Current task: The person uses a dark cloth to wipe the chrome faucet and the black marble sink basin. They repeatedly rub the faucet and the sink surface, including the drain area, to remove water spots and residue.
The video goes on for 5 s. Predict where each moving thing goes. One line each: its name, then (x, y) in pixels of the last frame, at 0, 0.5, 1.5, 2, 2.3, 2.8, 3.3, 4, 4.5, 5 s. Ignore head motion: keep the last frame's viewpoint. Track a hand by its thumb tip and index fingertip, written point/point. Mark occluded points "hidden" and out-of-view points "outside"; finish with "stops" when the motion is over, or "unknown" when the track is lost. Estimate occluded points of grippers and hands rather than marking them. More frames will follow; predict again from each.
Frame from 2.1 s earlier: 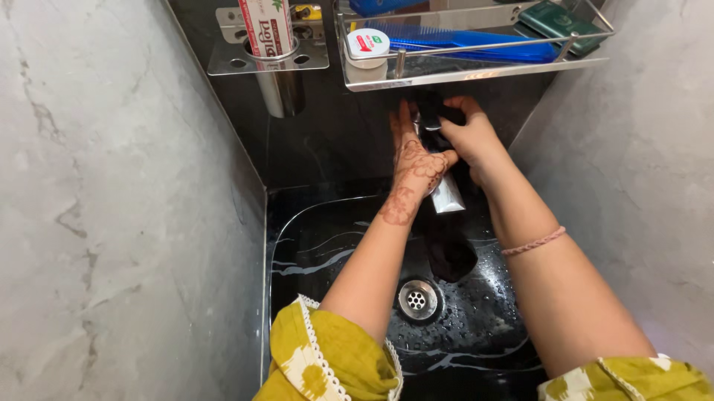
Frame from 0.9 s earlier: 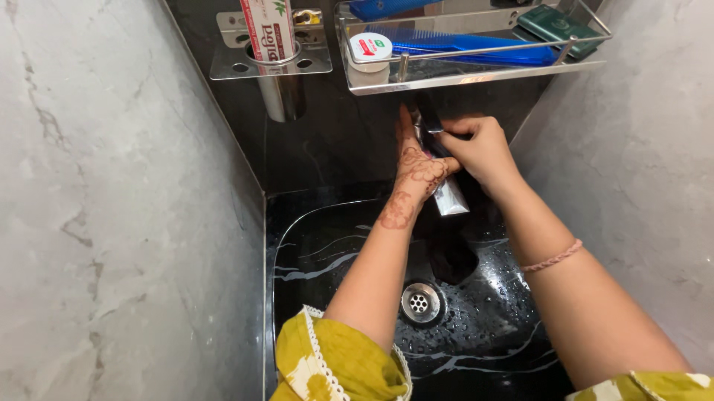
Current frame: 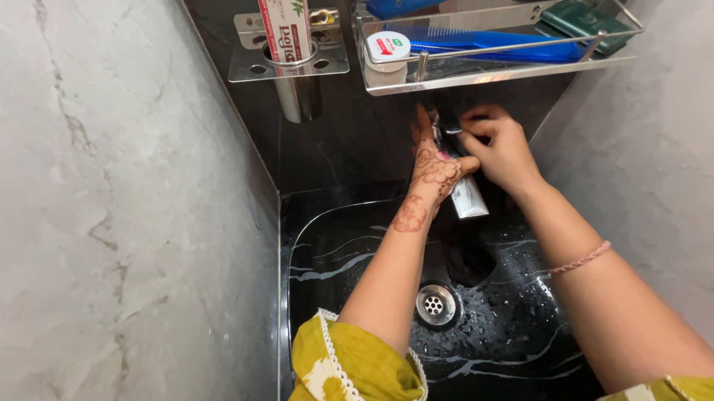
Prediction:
dark cloth: (473, 232) (484, 221) (480, 236) (502, 304) (465, 289) (408, 266) (425, 235) (432, 238) (422, 226) (419, 228)
left hand: (477, 167)/(414, 105) (476, 189)/(427, 137) (419, 172)/(453, 180) (418, 225)/(417, 211) (465, 295)/(435, 253) (419, 208)/(381, 179) (436, 140)/(417, 126) (436, 155)/(413, 144) (420, 114)/(406, 106) (425, 125)/(404, 111)
right hand: (463, 135)/(461, 128) (460, 166)/(447, 151) (451, 190)/(458, 174) (494, 267)/(491, 251) (456, 282)/(464, 240) (429, 284)/(448, 200) (442, 160)/(465, 136) (442, 158)/(447, 129) (437, 161)/(441, 132) (434, 161)/(438, 131)

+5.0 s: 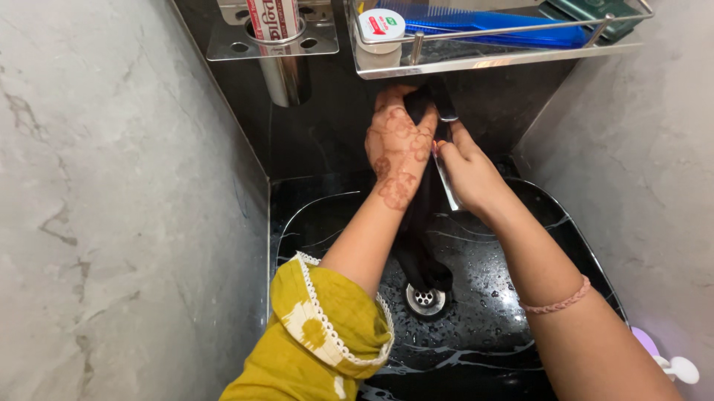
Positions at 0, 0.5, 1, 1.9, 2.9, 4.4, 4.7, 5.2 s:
dark cloth: (422, 212) (408, 201) (412, 205) (432, 231) (435, 239) (457, 227) (455, 227) (457, 220)
left hand: (435, 106)/(414, 90) (411, 103)/(405, 96) (408, 125)/(399, 119) (427, 158)/(406, 151) (438, 172)/(413, 156) (404, 191)/(402, 178) (406, 193)/(405, 181) (405, 197)/(404, 182)
right hand: (441, 144)/(447, 115) (438, 143)/(442, 112) (445, 142)/(446, 114) (454, 153)/(449, 127) (467, 173)/(456, 169) (427, 180)/(427, 155) (425, 179)/(428, 154) (463, 146)/(471, 134)

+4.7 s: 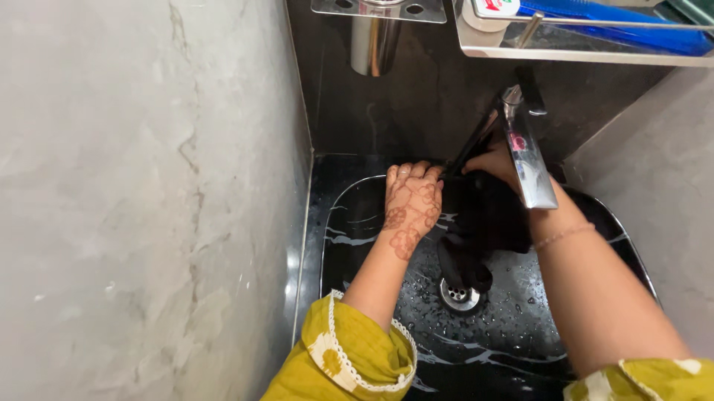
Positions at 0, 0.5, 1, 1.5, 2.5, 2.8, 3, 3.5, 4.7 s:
dark cloth: (484, 223) (491, 217) (484, 220) (488, 239) (552, 268) (560, 269) (557, 265) (565, 281) (525, 226)
left hand: (442, 182)/(442, 169) (439, 186)/(440, 170) (436, 189)/(439, 172) (435, 191)/(438, 171) (504, 201)/(508, 172) (490, 189)/(510, 174) (492, 190)/(513, 173) (489, 199)/(502, 175) (516, 213)/(509, 171)
right hand: (461, 169)/(466, 142) (512, 139)/(523, 127) (490, 153)/(500, 150) (491, 189)/(494, 172) (549, 226)/(553, 204) (537, 204)/(538, 185) (529, 194)/(528, 170) (529, 208)/(535, 192) (510, 128)/(528, 118)

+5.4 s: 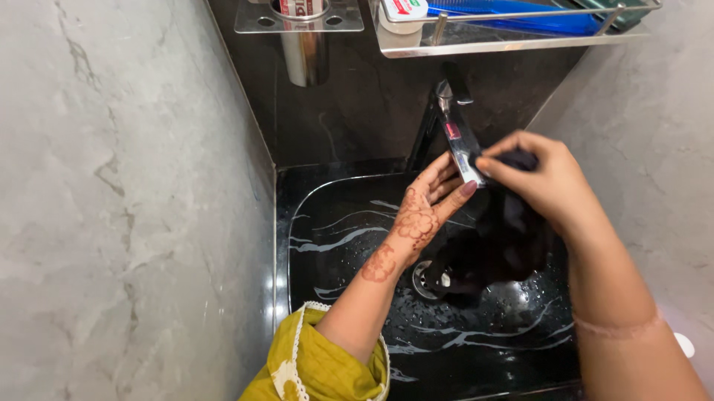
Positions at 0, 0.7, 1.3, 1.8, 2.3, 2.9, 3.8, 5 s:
dark cloth: (504, 228) (490, 201) (511, 243) (491, 204) (479, 198) (506, 246) (484, 197) (503, 225)
left hand: (474, 188)/(462, 149) (477, 190)/(453, 150) (477, 191)/(454, 150) (477, 192)/(457, 150) (475, 192)/(451, 147) (459, 175)/(457, 147) (437, 165)/(451, 146) (440, 173)/(453, 152)
right hand: (486, 169)/(487, 165) (469, 127)/(474, 122) (492, 189)/(495, 185) (462, 131)/(477, 124) (455, 110)/(472, 101) (490, 193)/(507, 180) (455, 112)/(472, 103) (478, 181)/(487, 167)

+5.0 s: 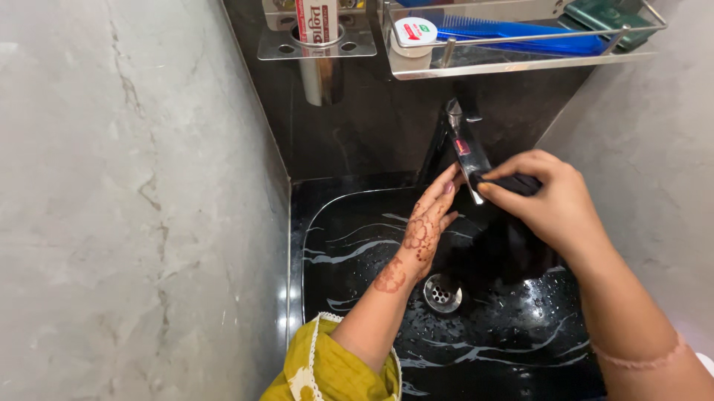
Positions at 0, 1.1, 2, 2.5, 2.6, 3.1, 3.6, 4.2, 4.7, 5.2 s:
dark cloth: (511, 234) (493, 213) (490, 217) (503, 231) (504, 233) (506, 242) (510, 220) (497, 193) (495, 211) (504, 229)
left hand: (447, 184)/(459, 164) (457, 187)/(464, 168) (453, 185)/(460, 167) (449, 183)/(458, 166) (447, 183)/(458, 166) (469, 194)/(482, 181) (484, 200)/(488, 183) (490, 201)/(487, 176) (493, 202)/(484, 176) (500, 215)/(419, 159)
right hand: (485, 192)/(493, 177) (469, 143)/(477, 137) (471, 166)/(468, 156) (484, 195)/(482, 181) (486, 197)/(485, 185) (489, 208)/(489, 192) (470, 171)/(471, 162) (453, 125)/(458, 118) (465, 158)/(464, 149) (477, 179)/(476, 171)

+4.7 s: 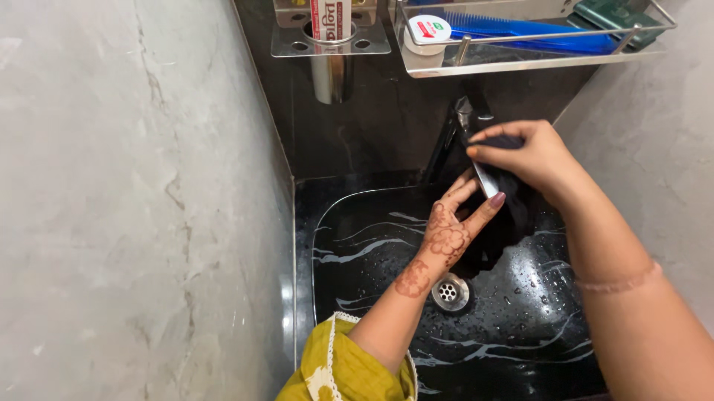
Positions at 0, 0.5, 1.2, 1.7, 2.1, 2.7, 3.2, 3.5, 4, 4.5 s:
dark cloth: (504, 209) (513, 227) (502, 186) (515, 233) (508, 215) (512, 217) (509, 212) (505, 192) (507, 202) (518, 230)
left hand: (503, 200)/(494, 173) (511, 214)/(427, 155) (502, 206)/(420, 150) (508, 209)/(420, 142) (509, 209)/(421, 141) (511, 208)/(434, 139) (507, 204)/(435, 140) stops
right hand: (475, 155)/(473, 145) (487, 177)/(485, 168) (468, 125)/(471, 122) (512, 183)/(508, 175) (497, 150)/(494, 145) (504, 158)/(493, 156) (499, 143)/(494, 132) (484, 114)/(476, 116) (490, 136)/(485, 133) (504, 173)/(499, 158)

